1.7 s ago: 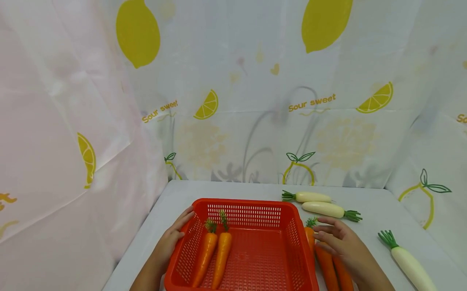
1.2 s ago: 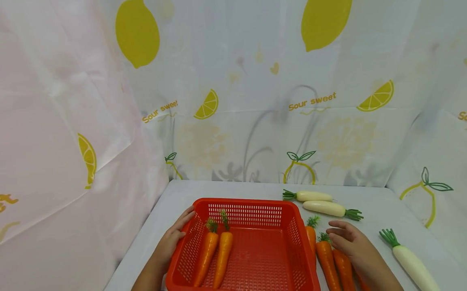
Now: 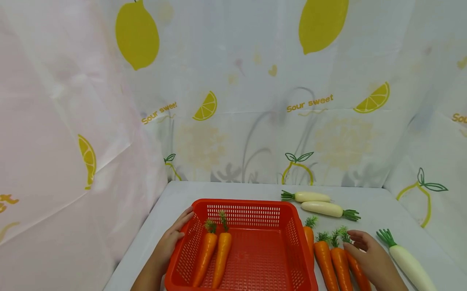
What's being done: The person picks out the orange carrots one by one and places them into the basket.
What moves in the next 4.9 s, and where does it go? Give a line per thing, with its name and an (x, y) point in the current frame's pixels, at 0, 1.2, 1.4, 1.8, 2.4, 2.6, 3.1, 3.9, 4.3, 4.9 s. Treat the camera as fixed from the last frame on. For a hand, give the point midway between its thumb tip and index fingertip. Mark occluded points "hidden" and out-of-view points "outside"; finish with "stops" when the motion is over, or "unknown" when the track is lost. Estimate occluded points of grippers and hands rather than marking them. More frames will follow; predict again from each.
orange carrot with green top: (357, 268) (357, 268) (357, 268) (356, 265) (358, 265) (359, 266) (357, 266) (355, 263) (353, 262) (347, 259)
right hand: (340, 236) (348, 249) (349, 251) (347, 251) (348, 252) (349, 250) (349, 247) (350, 244) (350, 239) (345, 234)

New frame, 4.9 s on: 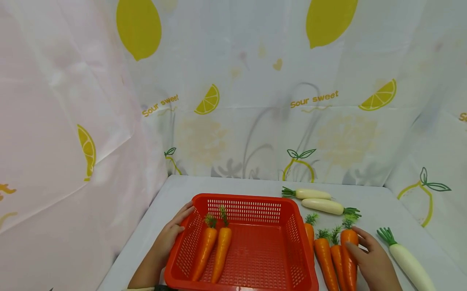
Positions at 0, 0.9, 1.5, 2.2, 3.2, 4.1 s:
orange carrot with green top: (350, 257) (340, 254) (329, 251) (320, 244) (304, 237) (297, 236)
right hand: (345, 232) (334, 227) (323, 224) (312, 219) (296, 212) (288, 210)

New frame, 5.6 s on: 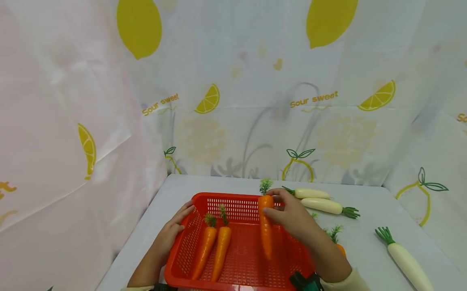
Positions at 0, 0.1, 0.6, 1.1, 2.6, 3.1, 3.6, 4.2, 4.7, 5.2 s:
orange carrot with green top: (266, 225) (264, 224) (260, 221) (256, 225) (245, 236) (242, 242) (243, 248) (233, 251) stops
right hand: (260, 202) (259, 201) (253, 200) (247, 205) (235, 219) (235, 224) (236, 230) (235, 232) (235, 232) (236, 224)

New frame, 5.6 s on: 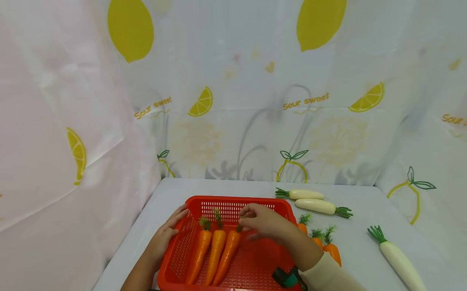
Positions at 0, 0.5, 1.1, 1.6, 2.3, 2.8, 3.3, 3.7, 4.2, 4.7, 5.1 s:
right hand: (235, 220) (241, 217) (247, 220) (252, 225) (262, 231) (270, 232) (283, 226) (291, 226) (297, 227) (305, 229) (310, 229)

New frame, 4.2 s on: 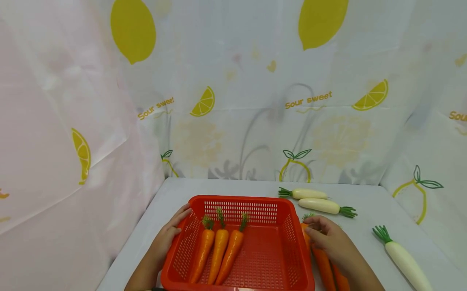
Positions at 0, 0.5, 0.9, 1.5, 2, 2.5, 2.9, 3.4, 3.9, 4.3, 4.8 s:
orange carrot with green top: (340, 275) (340, 275) (340, 275) (340, 275) (340, 275) (340, 275) (339, 265) stops
right hand: (300, 227) (308, 228) (313, 229) (321, 233) (325, 237) (326, 244) (326, 247) (327, 249) (329, 249) (331, 246) (331, 244)

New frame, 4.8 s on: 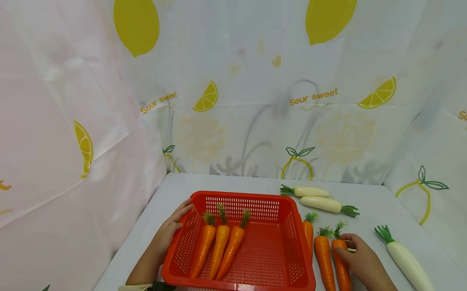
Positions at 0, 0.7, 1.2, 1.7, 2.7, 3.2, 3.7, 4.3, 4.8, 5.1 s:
orange carrot with green top: (341, 264) (340, 262) (338, 258) (334, 255) (325, 243) (314, 236) (300, 231) (294, 226) (283, 225) (275, 225)
right hand: (332, 243) (332, 239) (331, 232) (330, 227) (320, 215) (308, 209) (294, 206) (287, 201) (277, 200) (270, 203)

